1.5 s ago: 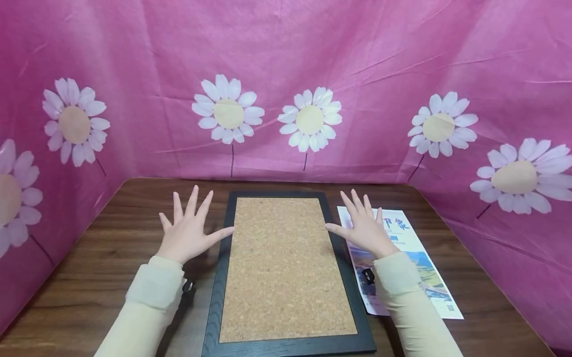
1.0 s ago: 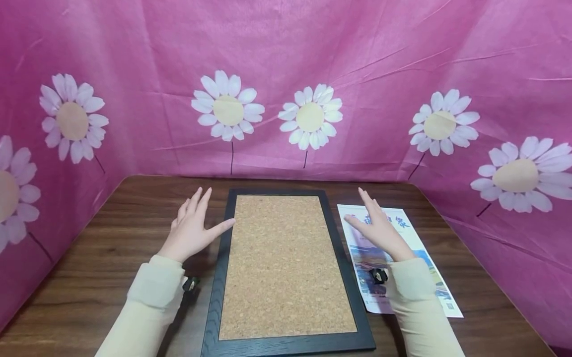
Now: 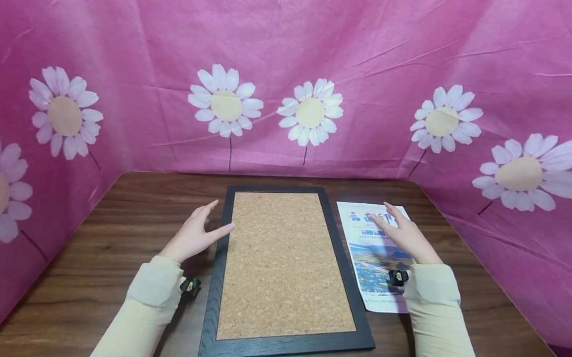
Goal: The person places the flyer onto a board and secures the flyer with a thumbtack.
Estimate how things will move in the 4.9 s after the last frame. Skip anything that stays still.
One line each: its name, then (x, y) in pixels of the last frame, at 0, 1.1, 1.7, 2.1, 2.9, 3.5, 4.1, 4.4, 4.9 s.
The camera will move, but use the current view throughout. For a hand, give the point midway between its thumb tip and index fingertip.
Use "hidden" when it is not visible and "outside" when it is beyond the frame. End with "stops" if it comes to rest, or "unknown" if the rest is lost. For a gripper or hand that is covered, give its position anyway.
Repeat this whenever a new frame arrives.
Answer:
colorful travel flyer: (393, 252) (393, 252) (394, 252) (385, 255) (383, 254) (387, 247) (385, 241) (384, 239) (385, 235)
left hand: (227, 213) (229, 225) (229, 232) stops
right hand: (387, 210) (425, 226) (430, 237) (427, 241) (435, 245) (439, 240) (435, 231) (434, 227) (427, 222)

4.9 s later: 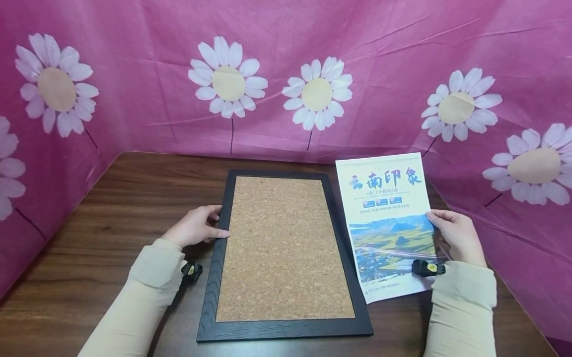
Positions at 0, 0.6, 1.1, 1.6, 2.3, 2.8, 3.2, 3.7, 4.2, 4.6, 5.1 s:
colorful travel flyer: (390, 226) (370, 222) (349, 214) (327, 213) (304, 216) (295, 224) (294, 232) (293, 233) (290, 233) stops
right hand: (433, 214) (416, 208) (397, 205) (376, 206) (354, 214) (344, 219) (340, 222) (341, 225) (337, 225) (335, 228) (337, 230)

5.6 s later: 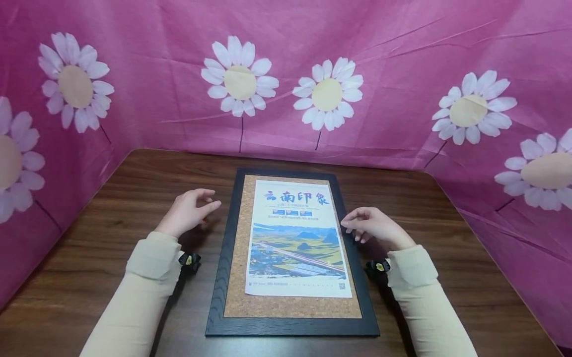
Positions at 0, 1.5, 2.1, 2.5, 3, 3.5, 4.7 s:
small thumbtack: hidden (209, 223) (209, 223) (210, 221) (221, 215) (233, 209) (289, 187)
left hand: (220, 198) (210, 227) (209, 228) (211, 225) (221, 217) (234, 211) (293, 189)
right hand: (351, 226) (354, 235) stops

